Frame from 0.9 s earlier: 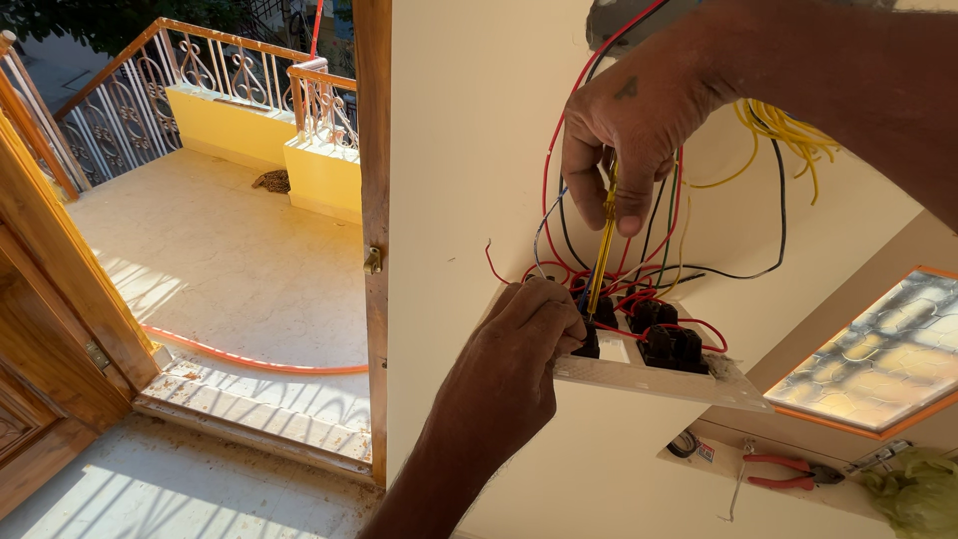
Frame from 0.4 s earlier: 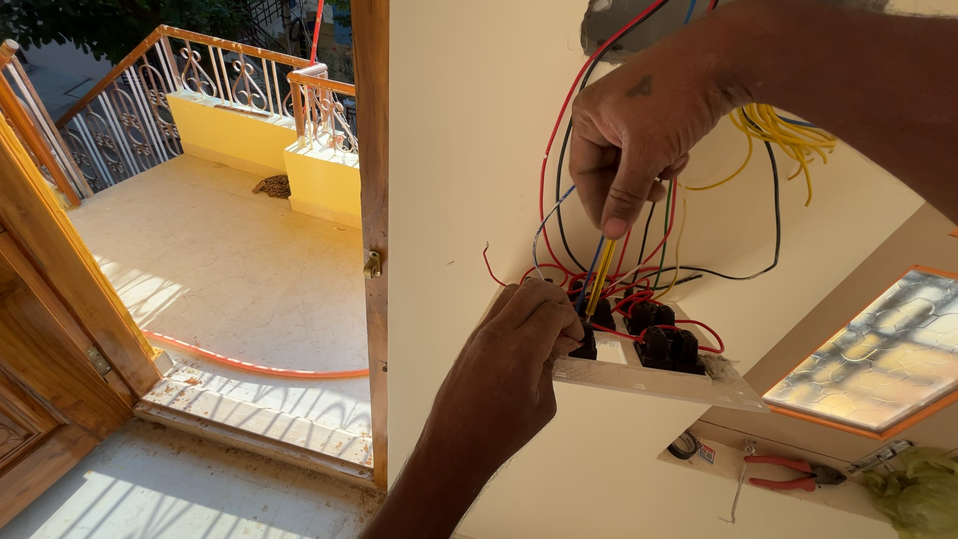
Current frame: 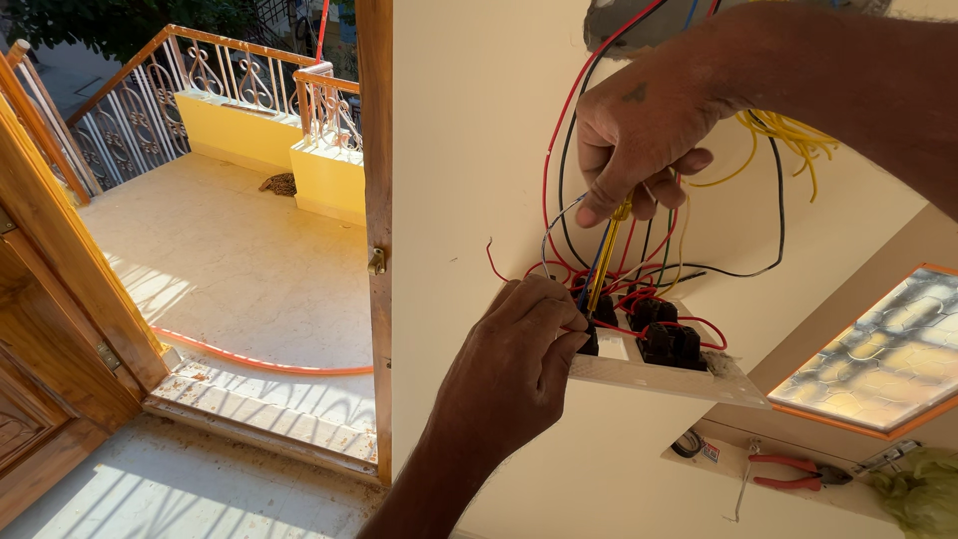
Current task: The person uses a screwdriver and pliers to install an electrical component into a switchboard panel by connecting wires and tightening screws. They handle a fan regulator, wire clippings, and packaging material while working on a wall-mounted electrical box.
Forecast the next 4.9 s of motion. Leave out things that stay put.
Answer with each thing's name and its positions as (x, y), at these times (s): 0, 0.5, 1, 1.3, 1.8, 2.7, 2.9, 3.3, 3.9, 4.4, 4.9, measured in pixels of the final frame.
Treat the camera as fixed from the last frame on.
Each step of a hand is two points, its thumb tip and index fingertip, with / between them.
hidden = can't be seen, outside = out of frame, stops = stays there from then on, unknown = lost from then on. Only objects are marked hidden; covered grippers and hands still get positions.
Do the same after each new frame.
yellow screwdriver: (612, 232) (614, 236) (607, 228) (607, 232) (599, 215) (616, 211) (614, 209) (606, 209) (613, 217) (600, 213) (605, 212)
left hand: (578, 335)/(573, 333) (580, 340)/(570, 334) (584, 342)/(576, 341) (581, 348)/(572, 350) (580, 353)/(568, 354) (575, 352)/(569, 347) stops
right hand: (606, 230)/(648, 197) (612, 229)/(644, 210) (620, 220)/(630, 204) (611, 232)/(614, 213) (571, 199)/(585, 151) (603, 164)/(605, 103) (603, 176)/(618, 123) (593, 169)/(612, 115) (594, 149)/(613, 110) (593, 151)/(587, 107) (591, 169)/(594, 110)

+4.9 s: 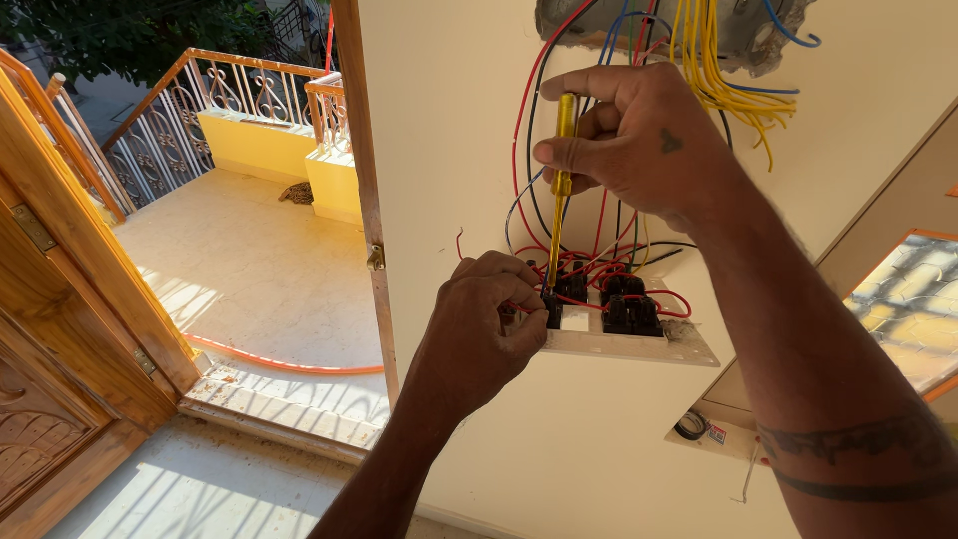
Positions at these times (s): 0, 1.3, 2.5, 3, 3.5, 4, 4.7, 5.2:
yellow screwdriver: (561, 190) (561, 194) (555, 198) (568, 199) (580, 196) (587, 183) (739, 411) (691, 436)
white switchboard panel with black switches: (585, 316) (586, 315) (586, 321) (586, 321) (586, 321) (586, 321) (577, 316) (566, 324)
left hand: (537, 320)/(536, 320) (539, 318)/(537, 317) (568, 233)/(557, 239) (573, 240)/(567, 242) (574, 244)/(572, 250) (561, 232)/(552, 236) (463, 296)/(485, 284) (433, 277)/(475, 288)
right hand: (539, 148)/(546, 93) (538, 161)/(557, 107) (538, 162)/(529, 118) (558, 166)/(557, 121) (576, 173)/(569, 117) (570, 136)/(572, 69) (666, 304)/(654, 328) (673, 333)/(637, 345)

